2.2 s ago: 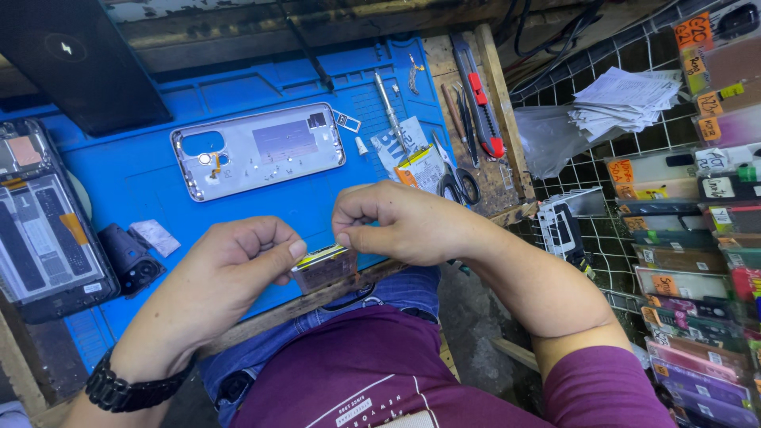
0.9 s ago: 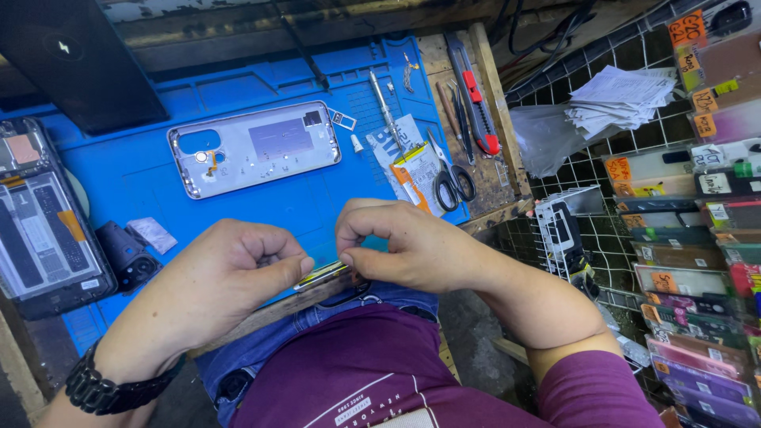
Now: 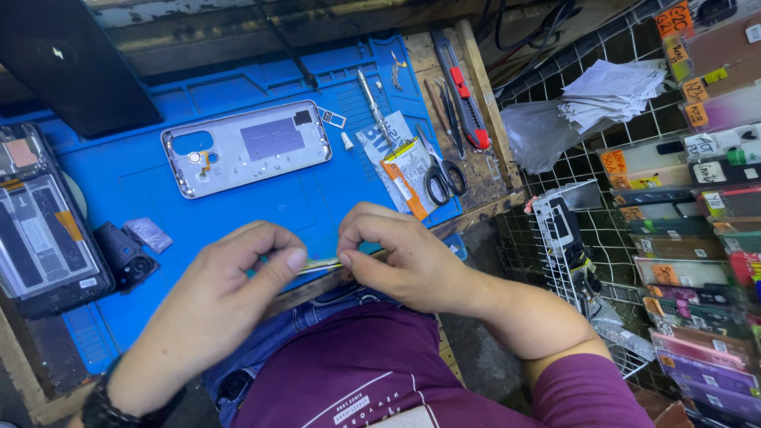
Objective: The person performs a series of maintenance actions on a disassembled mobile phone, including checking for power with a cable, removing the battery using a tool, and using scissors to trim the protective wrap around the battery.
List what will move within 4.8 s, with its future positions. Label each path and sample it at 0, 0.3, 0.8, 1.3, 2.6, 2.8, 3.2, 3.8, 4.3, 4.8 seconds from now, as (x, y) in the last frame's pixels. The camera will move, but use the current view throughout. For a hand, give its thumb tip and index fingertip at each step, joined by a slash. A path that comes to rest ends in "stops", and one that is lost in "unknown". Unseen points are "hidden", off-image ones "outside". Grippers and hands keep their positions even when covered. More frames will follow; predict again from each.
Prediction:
phone battery with yellow top and orange edge: (320, 269) (313, 251) (319, 250) (329, 265) (292, 233) (301, 233) (299, 232) (304, 239) (308, 239) (312, 243)
black curved tweezers: (452, 119) (452, 119) (452, 119) (452, 119) (452, 119) (438, 99) (398, 130) (300, 204) (304, 202) (311, 204)
left hand: (303, 261)/(295, 264) (315, 259)/(312, 250) (324, 253)/(322, 246) (320, 264)/(328, 247) (285, 227)/(285, 214) (293, 228)/(293, 217) (292, 227)/(294, 216) (302, 232)/(300, 221) (303, 234)/(301, 222) (309, 237)/(305, 222)
right hand: (345, 261)/(347, 258) (344, 245)/(341, 236) (335, 245)/(332, 232) (342, 247)/(343, 242) (439, 119)/(444, 105) (442, 116)/(448, 107) (394, 178)/(387, 154) (343, 224)/(321, 204) (344, 223)/(326, 205) (345, 231)/(329, 208)

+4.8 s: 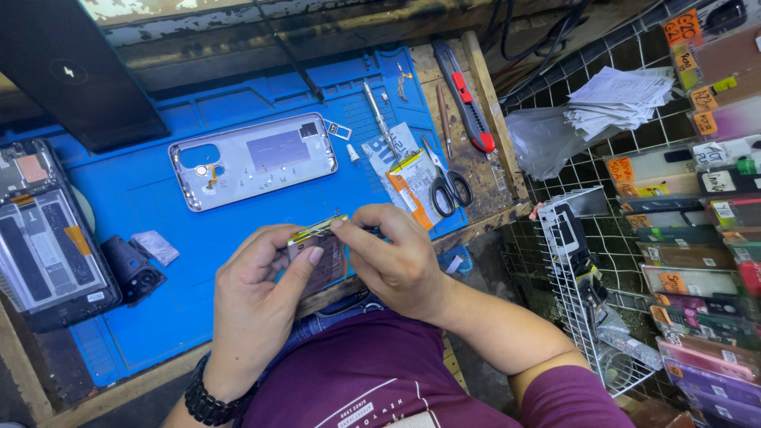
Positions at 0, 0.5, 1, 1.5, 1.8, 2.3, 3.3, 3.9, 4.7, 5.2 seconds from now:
phone battery with yellow top and orange edge: (320, 257) (325, 267) (327, 275) (327, 279) (329, 283) (320, 279) (322, 282) (330, 285) (331, 287) (324, 290)
black curved tweezers: (321, 229) (320, 233) (317, 240) (318, 238) (320, 241) (323, 244) (325, 249) (336, 254) (346, 256) (339, 255)
left hand: (316, 252)/(312, 236) (321, 258)/(317, 241) (324, 263)/(321, 245) (323, 265)/(323, 249) (323, 268)/(324, 253) (302, 253)/(319, 254) (301, 249)/(312, 257) (312, 250)/(313, 267) (312, 247)/(311, 262) (307, 248)/(303, 270)
right hand: (352, 245)/(336, 223) (348, 251)/(332, 232) (344, 255)/(329, 237) (347, 247)/(332, 233) (353, 250)/(336, 236) (353, 250)/(335, 240) (348, 260)/(334, 244) (360, 257)/(347, 246) (371, 267)/(357, 256) (362, 263)/(347, 246)

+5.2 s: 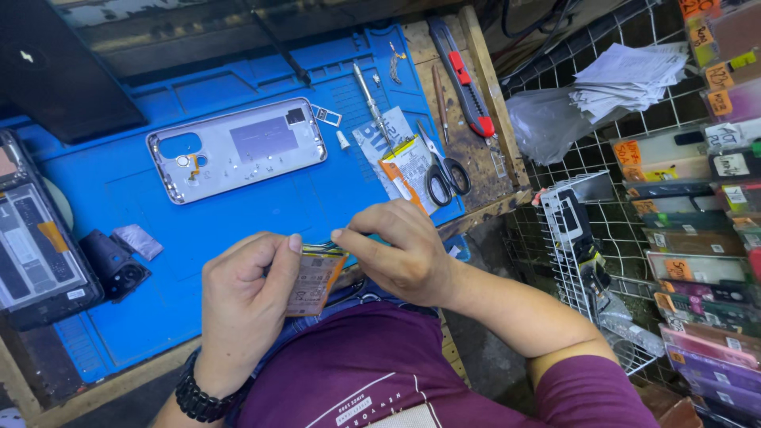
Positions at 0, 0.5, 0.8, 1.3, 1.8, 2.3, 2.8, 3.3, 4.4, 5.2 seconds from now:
phone battery with yellow top and orange edge: (315, 281) (318, 283) (323, 286) (327, 295) (323, 297) (309, 295) stops
black curved tweezers: (323, 246) (325, 247) (338, 248) (352, 252) (360, 257) (365, 267) (374, 274) (379, 278) (355, 244) (351, 247)
left hand: (296, 237)/(293, 260) (303, 241)/(301, 258) (312, 248)/(307, 262) (322, 254)/(314, 264) (321, 251)/(312, 264) (309, 246)/(300, 260) (306, 244)/(297, 259) (307, 245)/(297, 259) (326, 254)/(304, 266) (324, 259)/(315, 264)
right hand: (355, 253)/(337, 235) (354, 250)/(335, 236) (360, 250)/(345, 242) (367, 255)/(355, 252) (372, 261)/(360, 258) (380, 271)/(366, 266) (391, 276)/(377, 273) (392, 280)/(381, 276) (339, 260)/(335, 263) (344, 266)/(338, 269)

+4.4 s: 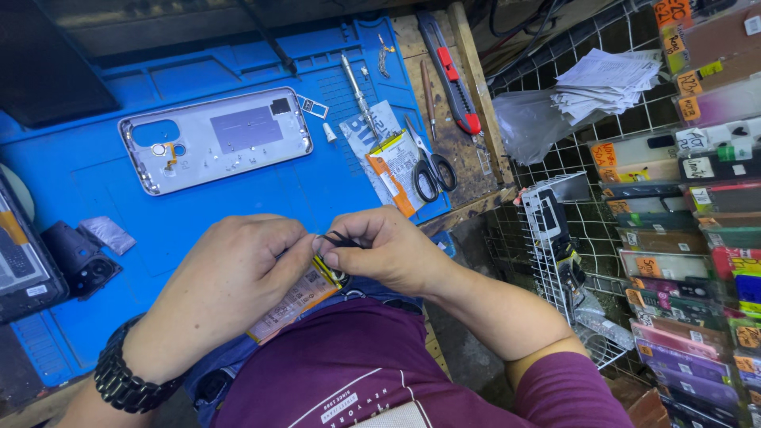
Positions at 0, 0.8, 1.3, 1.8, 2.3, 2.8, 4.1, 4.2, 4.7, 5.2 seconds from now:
phone battery with yellow top and orange edge: (297, 297) (292, 296) (289, 295) (301, 246) (305, 150) outside outside outside outside outside
black curved tweezers: (342, 240) (339, 242) (343, 253) (349, 225) (387, 108) outside outside outside outside outside
left hand: (314, 249)/(291, 262) (312, 255)/(303, 260) (311, 253)/(305, 256) (304, 297)/(275, 212) (260, 195)/(260, 113) outside outside outside outside outside
right hand: (327, 256)/(323, 259) (332, 262)/(326, 265) (328, 274)/(329, 274) (333, 243)/(335, 244) (379, 122)/(373, 110) outside outside outside outside outside

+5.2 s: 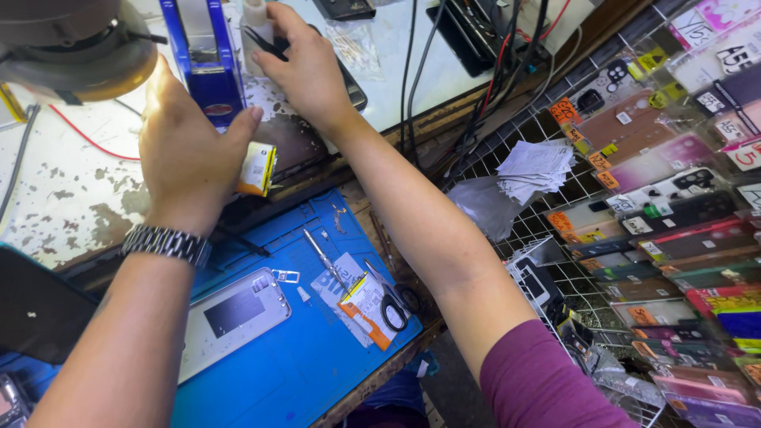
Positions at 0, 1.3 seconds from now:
black curved tweezers: (266, 44) (381, 92)
left hand: (250, 113)/(171, 60) (263, 275)/(217, 227)
right hand: (254, 53)/(260, 4) (387, 107)/(387, 83)

